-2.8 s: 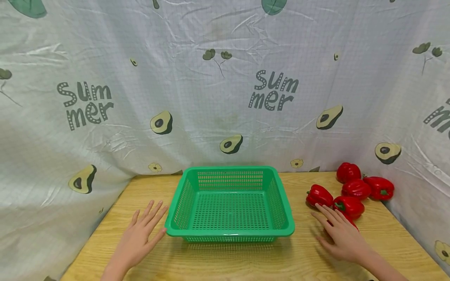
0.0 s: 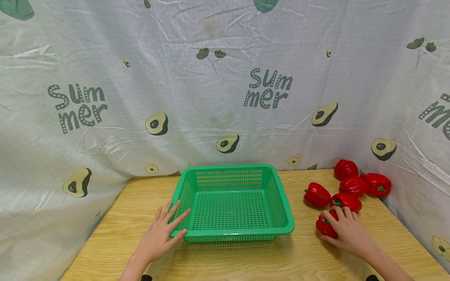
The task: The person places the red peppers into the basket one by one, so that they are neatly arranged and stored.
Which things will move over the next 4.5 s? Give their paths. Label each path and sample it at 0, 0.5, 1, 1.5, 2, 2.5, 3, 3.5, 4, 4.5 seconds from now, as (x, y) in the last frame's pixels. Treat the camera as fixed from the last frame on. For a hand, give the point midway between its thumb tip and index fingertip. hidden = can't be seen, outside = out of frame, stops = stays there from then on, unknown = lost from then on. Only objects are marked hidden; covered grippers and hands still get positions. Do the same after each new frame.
red bell pepper: (330, 225) (319, 217) (312, 206) (303, 194) (289, 184) (275, 178) (266, 181) (262, 182) stops
right hand: (318, 227) (309, 218) (303, 205) (293, 194) (281, 185) (265, 178) (257, 181) (253, 184) stops

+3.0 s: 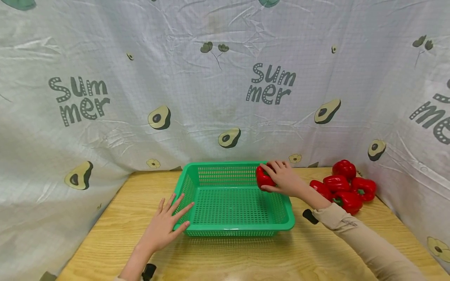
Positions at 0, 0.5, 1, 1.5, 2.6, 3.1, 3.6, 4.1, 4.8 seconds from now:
red bell pepper: (267, 176) (264, 178) (263, 178) (261, 180) (259, 184) stops
right hand: (258, 177) (254, 179) (253, 180) (252, 180) (252, 184) (258, 183) (269, 189) (290, 187) (304, 183)

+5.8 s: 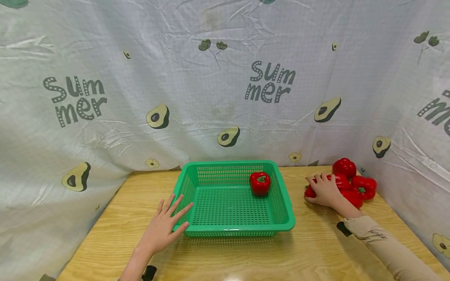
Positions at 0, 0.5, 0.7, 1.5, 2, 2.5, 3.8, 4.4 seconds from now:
red bell pepper: (317, 190) (317, 191) (317, 191) (315, 194) (308, 194) (303, 191) (282, 180) (271, 185)
right hand: (303, 188) (304, 189) (303, 190) (304, 193) (299, 194) (295, 192) (271, 181) (264, 185)

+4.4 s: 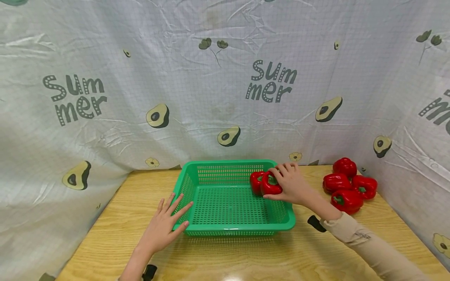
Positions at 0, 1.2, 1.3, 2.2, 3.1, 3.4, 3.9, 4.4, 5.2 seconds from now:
red bell pepper: (272, 184) (265, 191) (265, 192) (263, 196) stops
right hand: (264, 185) (255, 193) (255, 194) (255, 199) (256, 201) (256, 200) (256, 200) (256, 198) (274, 199)

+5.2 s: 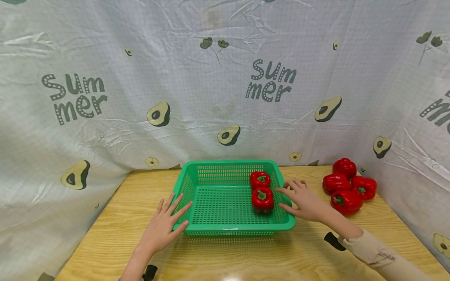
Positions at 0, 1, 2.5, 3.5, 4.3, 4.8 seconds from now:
red bell pepper: (347, 201) (347, 201) (345, 201) (346, 201) (342, 203) (333, 202)
right hand: (274, 199) (302, 200) (337, 203) (339, 203) (334, 204) (326, 203)

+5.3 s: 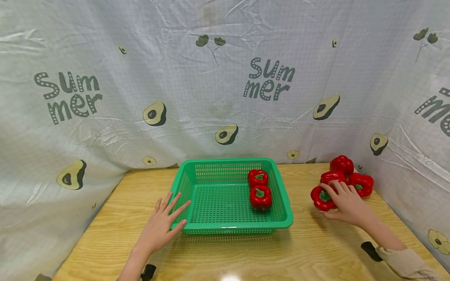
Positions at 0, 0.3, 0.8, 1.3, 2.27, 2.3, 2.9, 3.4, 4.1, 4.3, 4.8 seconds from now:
red bell pepper: (324, 197) (318, 193) (306, 186) (292, 180) (250, 165) (248, 165) (237, 166) (238, 169) (238, 172) (238, 174) (238, 179)
right hand: (318, 198) (309, 194) (296, 186) (281, 181) (240, 164) (239, 164) (229, 165) (230, 167) (229, 171) (229, 173) (228, 177)

